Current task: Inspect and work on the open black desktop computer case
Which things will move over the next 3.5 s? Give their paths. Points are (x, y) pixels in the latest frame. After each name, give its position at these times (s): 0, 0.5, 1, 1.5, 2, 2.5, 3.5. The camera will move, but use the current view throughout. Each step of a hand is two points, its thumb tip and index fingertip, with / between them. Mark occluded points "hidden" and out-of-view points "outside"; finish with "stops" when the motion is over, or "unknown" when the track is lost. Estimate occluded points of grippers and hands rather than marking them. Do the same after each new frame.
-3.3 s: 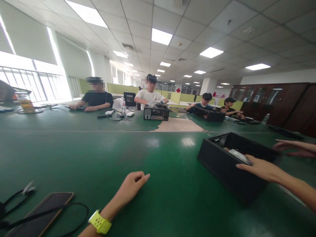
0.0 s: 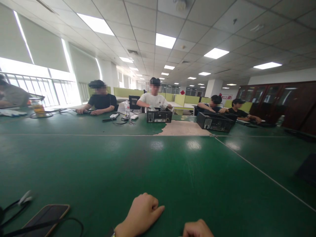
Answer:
open black desktop computer case: (308, 169) (308, 169) (308, 169) (308, 169) (308, 169) (308, 169) (297, 199)
left hand: (162, 206)/(150, 215) (163, 206)/(151, 216) (163, 206)/(152, 216) (164, 207)/(160, 209) (164, 208)/(158, 212) (163, 208)/(158, 213) (162, 203)/(157, 208)

